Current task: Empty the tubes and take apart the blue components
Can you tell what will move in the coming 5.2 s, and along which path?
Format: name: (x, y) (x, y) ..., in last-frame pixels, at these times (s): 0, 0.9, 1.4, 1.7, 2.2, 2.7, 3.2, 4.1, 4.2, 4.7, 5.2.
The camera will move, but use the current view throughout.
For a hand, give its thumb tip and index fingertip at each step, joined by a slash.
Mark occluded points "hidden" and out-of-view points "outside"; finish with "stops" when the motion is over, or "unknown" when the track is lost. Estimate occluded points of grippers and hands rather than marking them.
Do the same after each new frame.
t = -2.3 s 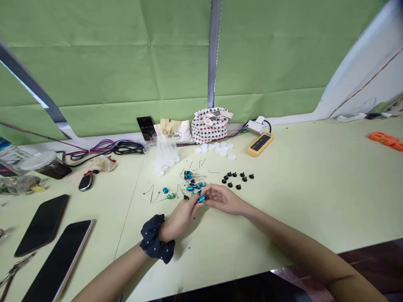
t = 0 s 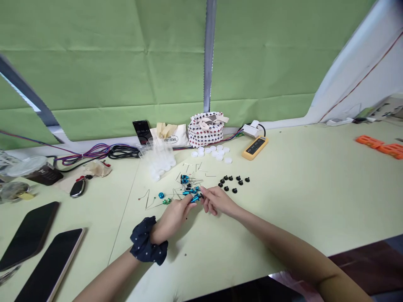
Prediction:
blue metal component: (195, 199) (196, 198) (195, 199) (196, 199) (196, 199) (196, 198) (186, 198) (170, 200) (173, 200) (174, 199) (176, 197)
black screw cap: (200, 195) (201, 196) (199, 197) (201, 197) (202, 197) (201, 196) (222, 176) hidden hidden hidden hidden
blue metal component: hidden hidden hidden hidden hidden hidden hidden hidden hidden (195, 163) (205, 182)
black screw cap: hidden hidden hidden hidden hidden hidden hidden hidden hidden (192, 161) (209, 182)
left hand: (195, 204)/(193, 207) (194, 203)/(192, 207) (195, 204)/(192, 207) (195, 204)/(191, 208) (195, 203)/(192, 209) (194, 203)/(192, 208) (189, 201)/(182, 207) (169, 203)/(163, 208) (174, 202)/(167, 208) (184, 191)/(179, 176) (205, 215)/(200, 191)
right hand: (203, 189)/(201, 200) (201, 193)/(199, 189) (202, 196)/(200, 198) (202, 193)/(202, 201) (202, 201)/(199, 194) (202, 195)/(199, 192) (218, 180)/(218, 179) (186, 181)/(181, 182) (185, 181)/(182, 184) (192, 163)/(187, 162) (209, 185)/(206, 183)

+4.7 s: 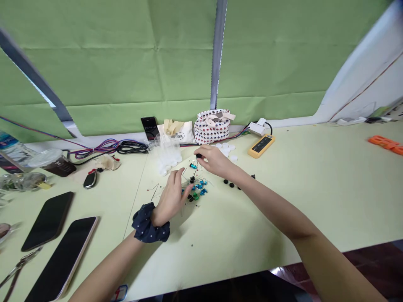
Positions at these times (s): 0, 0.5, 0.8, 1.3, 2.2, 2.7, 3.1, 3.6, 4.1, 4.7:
blue metal component: (201, 158) (211, 176) (207, 189) (204, 192) stops
black screw cap: (198, 156) (215, 176) (212, 188) (208, 192) (209, 191) (208, 189) stops
left hand: (191, 184)/(186, 170) (210, 208)/(206, 185) (203, 197)/(203, 184) (200, 195)/(199, 199) (200, 195)/(198, 199) stops
right hand: (199, 158)/(194, 157) (215, 179)/(212, 177) (210, 191)/(212, 189) (208, 187)/(207, 197) (209, 184)/(207, 193) (208, 194)/(206, 180) (209, 183)/(205, 185) (207, 192)/(206, 184) (209, 184)/(205, 187) (206, 191)/(204, 182)

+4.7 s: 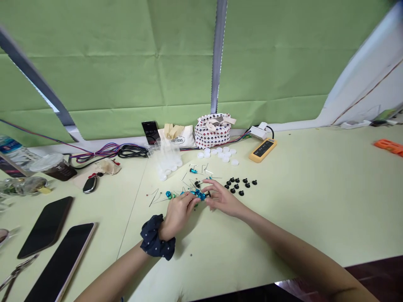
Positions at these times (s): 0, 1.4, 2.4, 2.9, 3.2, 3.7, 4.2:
blue metal component: (203, 196) (202, 197) (189, 190) (181, 182) stops
black screw cap: (208, 194) (207, 191) (230, 172) (236, 179) hidden hidden hidden
blue metal component: (193, 170) (193, 170) (193, 170) (193, 170) (193, 170) (194, 159) (205, 206)
black screw cap: (196, 172) (196, 172) (196, 172) (196, 172) (196, 172) (202, 186) (210, 203)
left hand: (198, 199)/(197, 204) (197, 197)/(195, 204) (187, 190)/(185, 197) (176, 191)/(180, 189) (179, 191)/(182, 184) (188, 190)/(188, 177) (206, 209)/(208, 210)
right hand: (206, 198)/(204, 187) (210, 193)/(210, 196) (228, 175)/(227, 174) (238, 182)/(238, 183) (221, 169)/(221, 171) (196, 164)/(194, 162) (206, 197)/(211, 202)

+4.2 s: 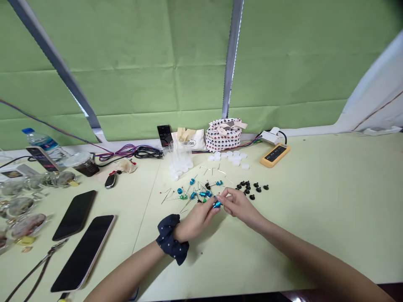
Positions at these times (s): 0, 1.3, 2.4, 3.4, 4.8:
right hand: (218, 197)/(222, 202) (223, 195)/(219, 205) (221, 202)/(217, 202) (218, 199)/(217, 198) (220, 193)/(216, 194)

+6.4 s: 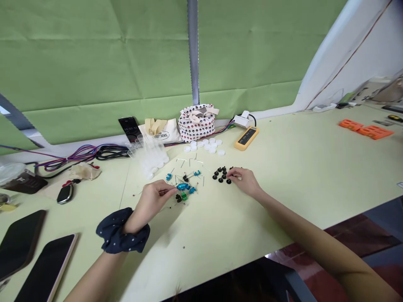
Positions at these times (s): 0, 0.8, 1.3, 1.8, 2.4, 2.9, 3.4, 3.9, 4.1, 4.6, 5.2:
blue metal component: (181, 187) (168, 185) (172, 185) (174, 185) (182, 190) (184, 188) (187, 192) stops
small metal hex key: (199, 162) (199, 162) (199, 162) (200, 164) (199, 179) (193, 189) stops
left hand: (178, 190)/(178, 192) (166, 177)/(161, 181) (171, 181)/(171, 180) (173, 181)/(178, 181) (180, 189)/(185, 189) (185, 193)/(189, 184) (191, 198)/(189, 191) (191, 198)/(188, 193) (190, 196)/(191, 193) (188, 196)/(187, 189) (188, 198)/(186, 190)
right hand: (229, 177)/(228, 177) (219, 171)/(218, 170) (203, 166)/(205, 167) (202, 166)/(199, 165) (201, 181)/(195, 175) (201, 184)/(200, 180) (199, 185)/(201, 183) (198, 187)/(201, 186) (198, 190)/(198, 191) (197, 190)/(195, 188) (197, 186)/(196, 187)

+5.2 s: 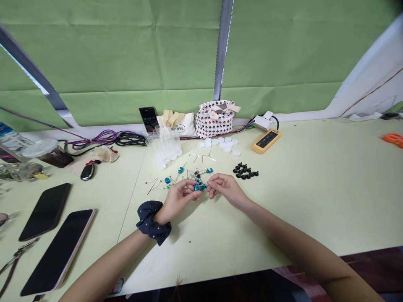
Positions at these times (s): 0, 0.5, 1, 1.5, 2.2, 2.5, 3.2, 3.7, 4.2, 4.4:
blue metal component: (196, 188) (196, 186) (197, 187) (196, 189) (195, 196) (195, 187) (187, 219) (195, 206) (200, 192) (200, 189)
small metal hex key: (205, 186) (204, 185) (204, 185) (203, 189) (202, 196) (201, 186) (192, 218) (200, 204) (206, 191) (206, 190)
left hand: (200, 193)/(198, 185) (199, 192)/(196, 184) (200, 193)/(198, 186) (201, 195)/(197, 188) (199, 202)/(196, 194) (200, 192)/(197, 186) (196, 247)/(194, 205) (201, 226)/(203, 195) (203, 196)/(207, 181) (203, 193)/(206, 183)
right hand: (211, 183)/(209, 183) (211, 184)/(207, 181) (209, 185)/(208, 178) (208, 190)/(205, 184) (203, 195)/(205, 198) (203, 187)/(204, 189) (198, 220)/(197, 223) (205, 209)/(203, 210) (208, 192)/(209, 191) (209, 191)/(211, 191)

